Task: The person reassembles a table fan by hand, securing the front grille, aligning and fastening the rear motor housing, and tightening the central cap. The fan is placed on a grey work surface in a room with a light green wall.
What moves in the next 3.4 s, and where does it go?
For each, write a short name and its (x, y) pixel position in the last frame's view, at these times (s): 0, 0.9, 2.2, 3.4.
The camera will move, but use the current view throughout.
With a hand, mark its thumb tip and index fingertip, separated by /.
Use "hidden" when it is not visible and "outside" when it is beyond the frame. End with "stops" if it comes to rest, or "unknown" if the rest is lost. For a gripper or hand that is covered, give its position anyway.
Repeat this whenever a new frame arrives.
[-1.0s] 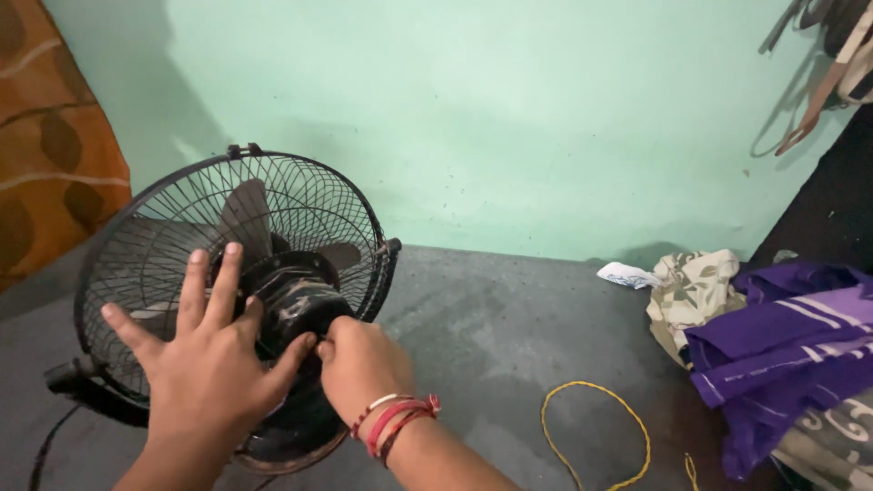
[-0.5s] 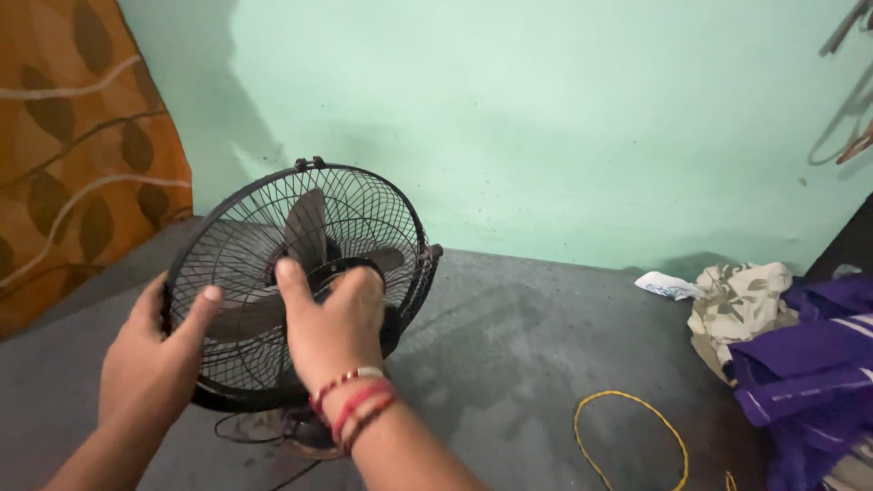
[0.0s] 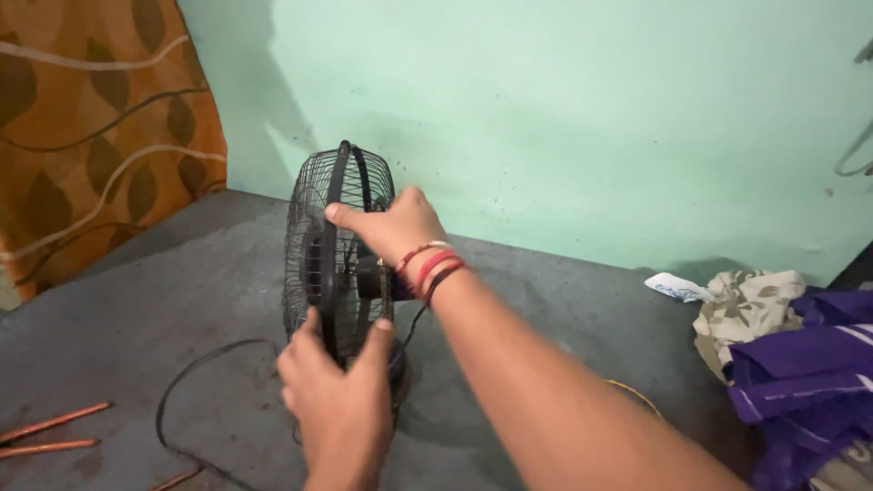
black table fan: (341, 273) (356, 262) (415, 272) (409, 279)
left hand: (376, 336)/(294, 325) (359, 295)/(325, 278) (314, 314)/(355, 324) (389, 411)/(386, 373)
right hand: (319, 209)/(382, 219) (405, 251)/(429, 216) (465, 317)/(472, 362) (399, 407)/(406, 387)

